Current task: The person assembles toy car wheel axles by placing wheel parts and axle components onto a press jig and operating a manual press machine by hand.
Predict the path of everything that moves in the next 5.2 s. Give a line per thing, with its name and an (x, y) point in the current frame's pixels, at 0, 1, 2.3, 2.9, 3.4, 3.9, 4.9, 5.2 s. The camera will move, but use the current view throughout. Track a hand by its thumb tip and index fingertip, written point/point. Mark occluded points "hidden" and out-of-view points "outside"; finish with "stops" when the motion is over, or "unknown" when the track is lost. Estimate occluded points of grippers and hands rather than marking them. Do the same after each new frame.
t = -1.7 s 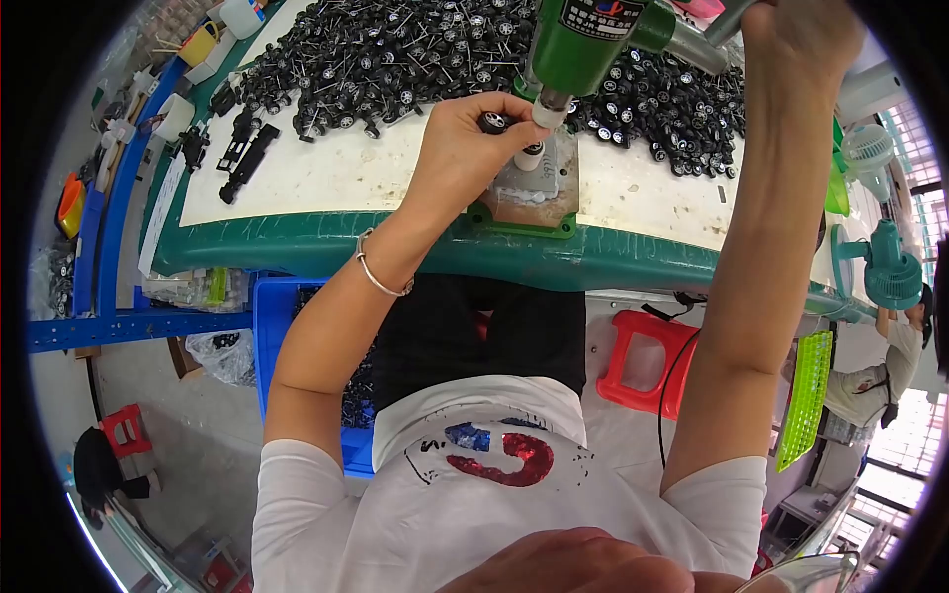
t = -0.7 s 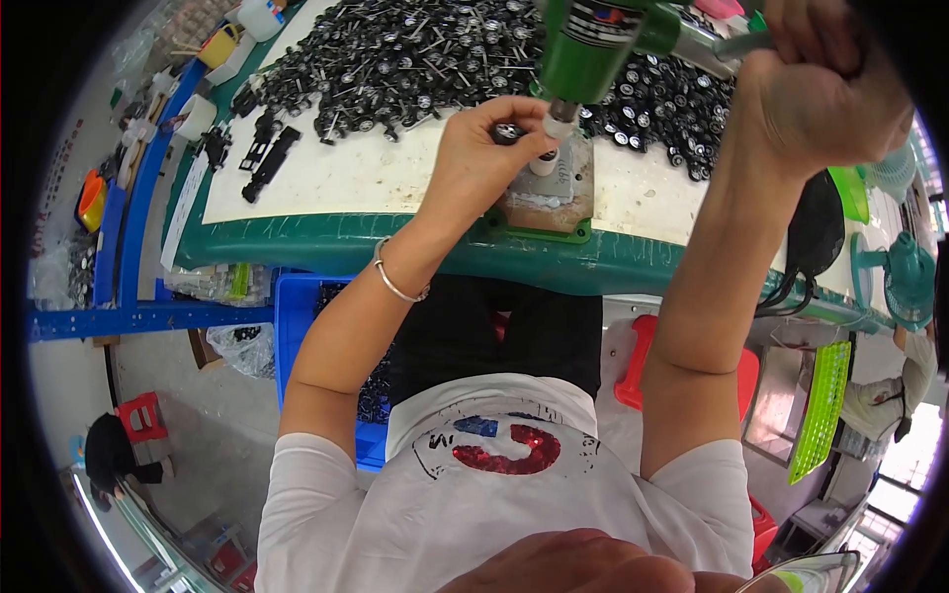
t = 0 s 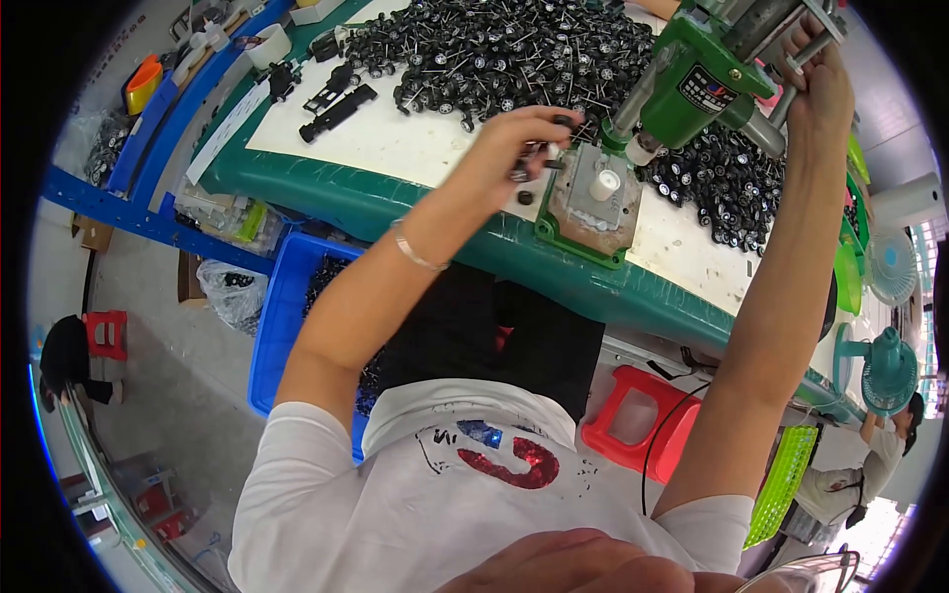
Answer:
metal press lever with red knob: (786, 95) (792, 97) (792, 97) (792, 97) (792, 97) (792, 97) (792, 106) (776, 112)
metal axle with black wheel: hidden (500, 123) (517, 157) (542, 177) (559, 155) (620, 157) (623, 168) (625, 166)
small black toy wheel: hidden hidden (703, 219) (647, 176) (611, 180) stops
left hand: (563, 139)/(577, 126) (510, 134)/(509, 116) (509, 165)/(517, 151) (542, 185)/(551, 165) (555, 167)/(556, 155) (614, 168)/(613, 158) (631, 170)/(635, 163) (625, 175)/(627, 172)
right hand: (825, 27)/(805, 30) (723, 217)/(715, 216) (694, 216)/(700, 210) (649, 191)/(657, 174) (608, 191)/(608, 176) (608, 200)/(624, 165) unknown

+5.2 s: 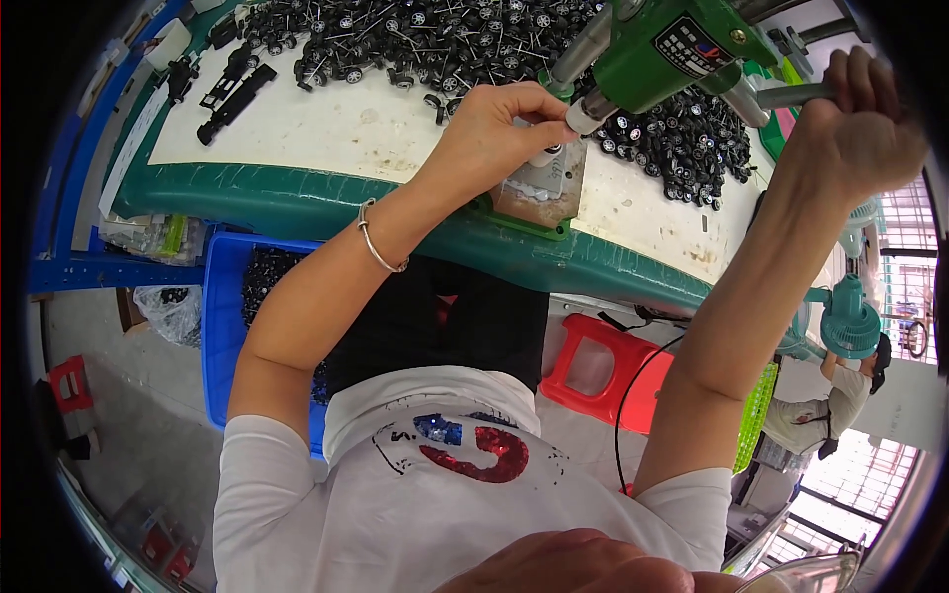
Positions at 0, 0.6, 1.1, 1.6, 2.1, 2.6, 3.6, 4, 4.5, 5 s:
metal press lever with red knob: (798, 95) (790, 79) (790, 54) (776, 66) stops
metal axle with black wheel: (564, 125) (567, 123) (430, 112) (402, 76) (364, 106) (351, 112) (355, 117) (358, 120) (365, 121) (376, 120)
small black toy wheel: (553, 148) (486, 131) (439, 123) (403, 123) (371, 124) (358, 132) (369, 136) (371, 138) (378, 140) (391, 143)
metal axle with black wheel: hidden hidden hidden (460, 78) (386, 105) (373, 110) (383, 112) (388, 116) (395, 119) (410, 121)
left hand: (564, 135)/(567, 131) (572, 140)/(579, 108) (456, 125)/(457, 107) (445, 78)/(447, 69) (360, 83)/(379, 85) (366, 84)/(385, 81) (382, 87)/(399, 83) (379, 91)/(397, 88) (392, 95)/(408, 95) (406, 97)/(425, 101)

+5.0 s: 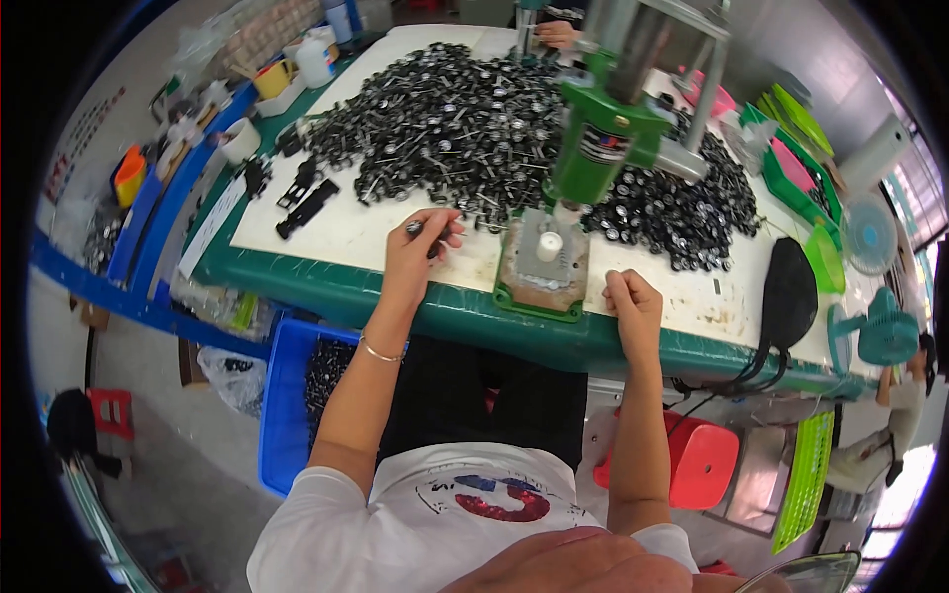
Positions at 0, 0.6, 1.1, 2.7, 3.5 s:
metal axle with black wheel: (420, 233) (421, 231) (421, 236) (408, 215) (414, 228)
metal axle with black wheel: (446, 233) (451, 229) (459, 218) (439, 225) (449, 216)
left hand: (441, 214)/(457, 216) (447, 217)/(460, 211) (460, 233)/(462, 208) (441, 204)/(444, 202) (448, 223)/(450, 221)
right hand: (610, 276)/(606, 295) (608, 274)/(606, 294) (608, 274)/(605, 294) (580, 250)/(582, 264) (583, 247)/(583, 264)

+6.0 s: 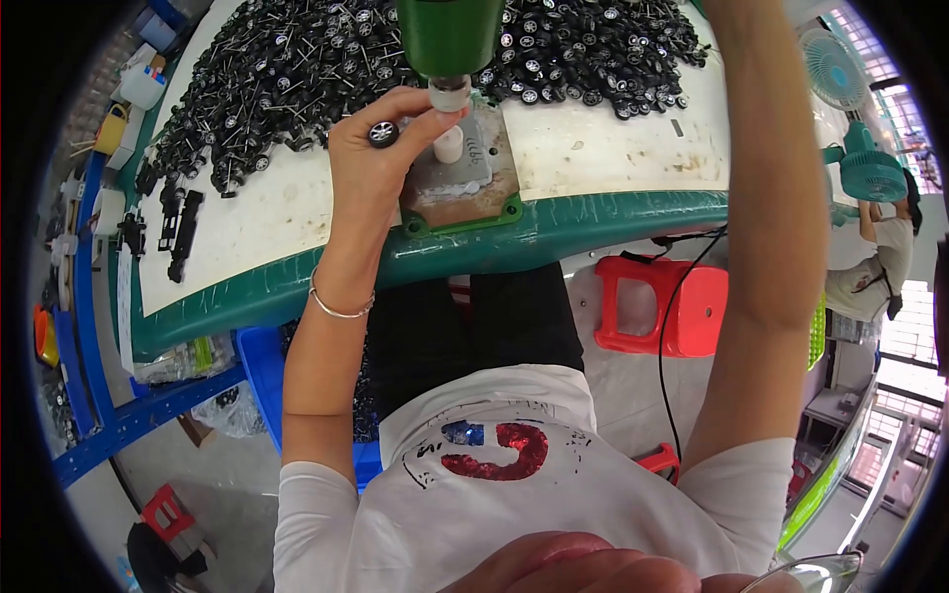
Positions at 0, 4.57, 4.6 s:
left hand: (457, 123)/(456, 105) (348, 135)/(347, 128) (365, 142)/(362, 134)

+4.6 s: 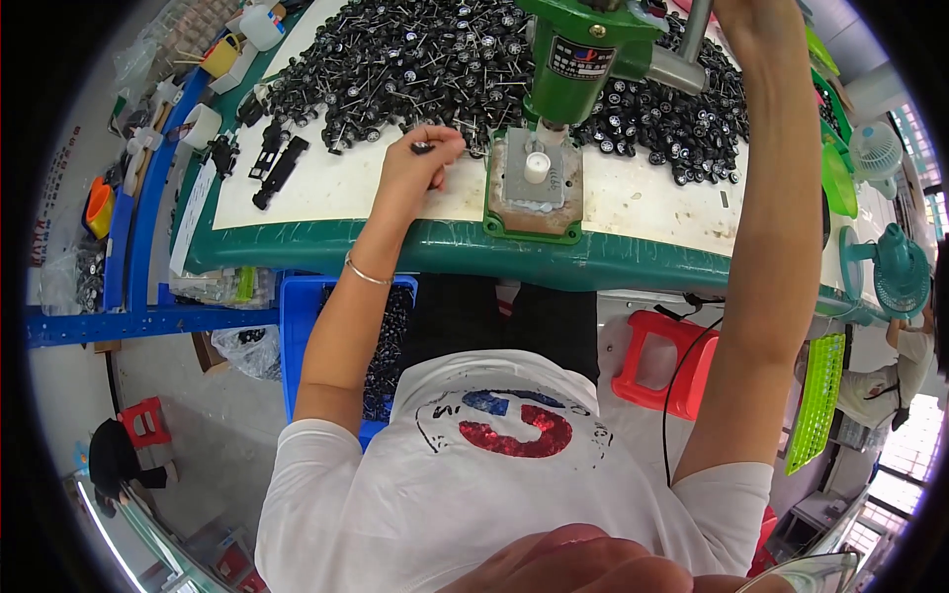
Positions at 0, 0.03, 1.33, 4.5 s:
metal press lever with red knob: (697, 27) (701, 30) (630, 11) (742, 63)
axle with two black wheels: (423, 148) (431, 150) (406, 164) (495, 144)
left hand: (455, 136)/(454, 130) (467, 146)/(464, 139) (420, 160)/(416, 155) (541, 154)/(539, 134)

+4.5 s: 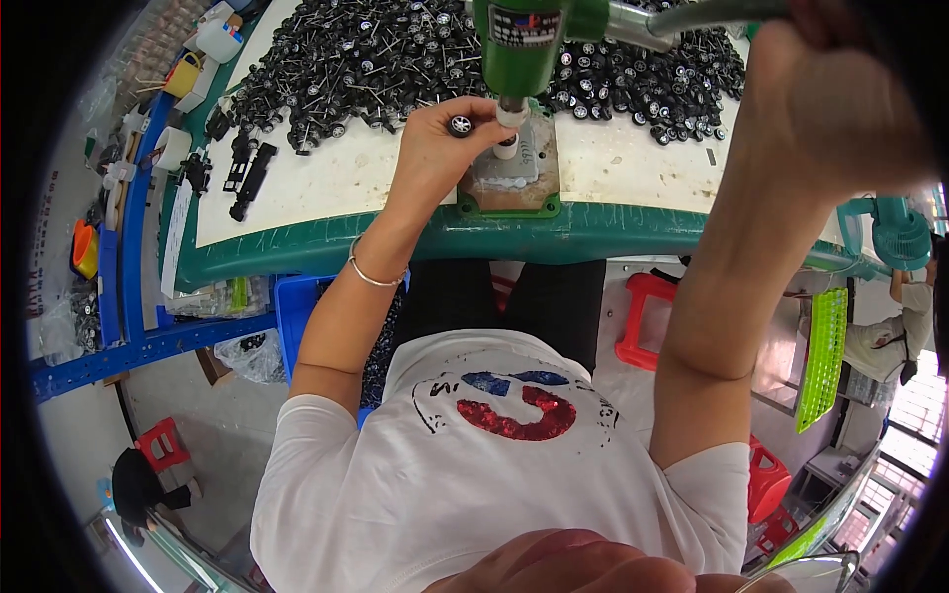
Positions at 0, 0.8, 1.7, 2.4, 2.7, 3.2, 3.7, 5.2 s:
metal press lever with red knob: (712, 13) outside outside outside outside outside outside hidden
axle with two black wheels: (460, 126) (382, 167) (388, 137) (389, 143) (408, 137) (415, 135) (424, 131) (465, 115)
metal axle with black wheel: (507, 127) (391, 153) (403, 134) (400, 134) (423, 128) (432, 128) (444, 125) (488, 108)
metal axle with black wheel: hidden hidden (419, 132) (433, 123) (460, 118) (468, 117) (480, 115) (512, 119)
small black toy wheel: hidden hidden (653, 135) (509, 137) stops
left hand: (509, 130)/(506, 110) (402, 115)/(401, 112) (420, 144)/(408, 130) (431, 135)/(431, 125) (457, 131)/(455, 120) (468, 131)/(465, 119) (482, 128)/(477, 113) (513, 128)/(509, 108)

